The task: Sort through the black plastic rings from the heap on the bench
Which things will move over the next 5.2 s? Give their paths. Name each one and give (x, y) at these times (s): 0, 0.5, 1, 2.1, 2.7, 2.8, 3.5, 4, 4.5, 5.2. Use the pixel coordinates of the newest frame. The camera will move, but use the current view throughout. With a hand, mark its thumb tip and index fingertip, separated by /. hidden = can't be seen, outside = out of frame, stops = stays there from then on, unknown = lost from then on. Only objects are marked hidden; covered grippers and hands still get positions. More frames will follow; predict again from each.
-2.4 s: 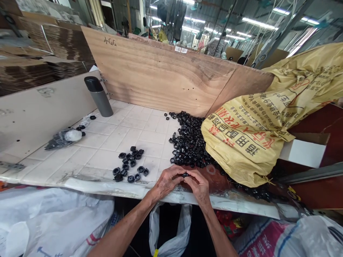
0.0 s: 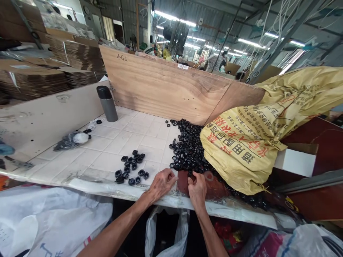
black plastic ring: hidden (176, 171) (177, 178) (181, 178) (181, 178) (181, 178) (182, 180) (181, 178) (182, 180) (181, 181)
left hand: (175, 178)/(175, 178) (174, 170)/(175, 173) (176, 181)/(179, 176) (180, 181)/(183, 176) (181, 181)/(183, 175) (182, 181)/(184, 177) (182, 182)/(183, 178) (180, 180)/(181, 176) (182, 182)/(183, 179) (183, 184)/(183, 182)
right hand: (192, 178)/(192, 173) (186, 178)/(186, 176) (184, 179)/(186, 179) (183, 181)/(184, 178) (184, 181)/(184, 178) (184, 181)/(183, 178) (188, 179)/(184, 187) (185, 180)/(184, 185) (185, 179)/(183, 184) (183, 181)/(183, 182)

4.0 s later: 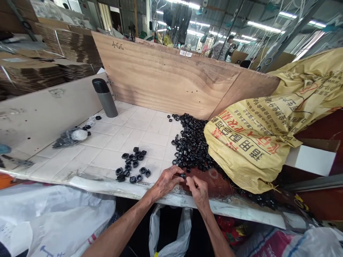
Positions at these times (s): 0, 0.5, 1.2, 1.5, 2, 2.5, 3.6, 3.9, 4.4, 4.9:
black plastic ring: hidden hidden hidden hidden hidden (178, 166) (184, 176) stops
left hand: (183, 179)/(184, 175) (185, 181)/(186, 178) (185, 183)/(186, 181) (182, 185)/(187, 185) (180, 170)/(184, 166) (177, 164)/(174, 171) (183, 180)/(186, 174) (185, 180)/(188, 177) stops
right hand: (188, 179)/(187, 183) (188, 178)/(186, 182) (186, 180)/(186, 180) (185, 180)/(185, 182) (189, 176)/(186, 169) (188, 175)/(188, 174) stops

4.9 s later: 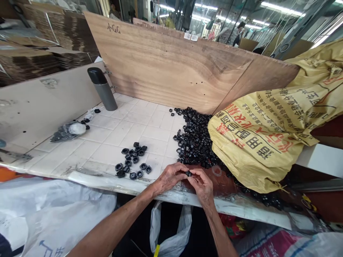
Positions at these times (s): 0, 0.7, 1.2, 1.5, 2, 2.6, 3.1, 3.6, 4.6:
black plastic ring: (188, 173) (187, 174) (188, 176) (188, 173) (187, 172) (188, 176) (191, 186) hidden hidden
left hand: (188, 176)/(189, 173) (189, 176)/(189, 173) (189, 179)/(191, 177) (188, 176)/(189, 173) (187, 174)/(189, 171) (187, 177)/(191, 176) (190, 190)/(192, 187) (181, 167)/(180, 155) (179, 164)/(180, 162)
right hand: (190, 177)/(191, 172) (191, 176)/(189, 175) (190, 174)/(191, 185) (192, 176)/(193, 169) (193, 174)/(191, 180) (190, 174)/(189, 180) (196, 173)/(195, 180) (207, 170)/(208, 158) (192, 177)/(192, 177)

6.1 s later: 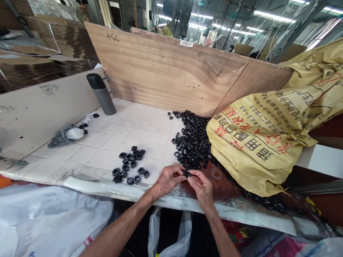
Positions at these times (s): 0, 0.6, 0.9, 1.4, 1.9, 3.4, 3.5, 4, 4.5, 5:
left hand: (186, 178)/(183, 179) (186, 175)/(185, 177) (187, 180)/(187, 172) (188, 179)/(188, 174) (187, 179)/(187, 175) (187, 178)/(188, 174) (187, 179)/(189, 175) (186, 180)/(188, 177) (186, 178)/(187, 174) (186, 178)/(187, 174)
right hand: (189, 178)/(190, 173) (189, 179)/(189, 175) (189, 178)/(189, 174) (190, 178)/(190, 175) (189, 175)/(188, 174) (189, 177)/(188, 172) (189, 176)/(188, 173) (190, 172)/(189, 182) (189, 176)/(186, 172) (187, 174)/(191, 185)

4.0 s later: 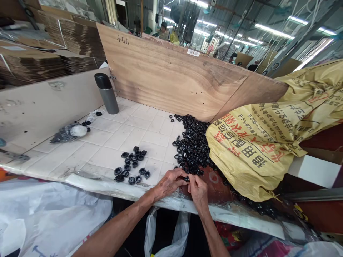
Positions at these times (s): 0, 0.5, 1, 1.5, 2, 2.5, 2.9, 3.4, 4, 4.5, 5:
right hand: (189, 175)/(188, 184) (188, 179)/(186, 174) (187, 177)/(190, 187) (188, 178)/(186, 179) (189, 179)/(187, 176) stops

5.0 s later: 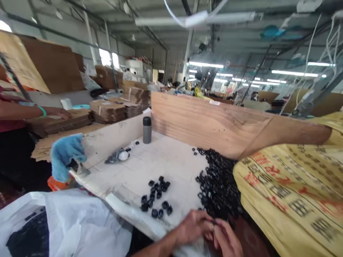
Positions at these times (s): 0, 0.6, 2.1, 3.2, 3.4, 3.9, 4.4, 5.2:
black plastic ring: (213, 222) (213, 224) outside hidden hidden hidden hidden hidden
black plastic ring: hidden hidden hidden (213, 221) (214, 227) (219, 226) (221, 227) (222, 227)
left hand: (215, 228)/(214, 226) (214, 226)/(216, 227) outside (208, 221)/(213, 221) (207, 222)/(214, 220) (218, 222)/(219, 224) (221, 229)/(219, 220) (221, 227)/(218, 221)

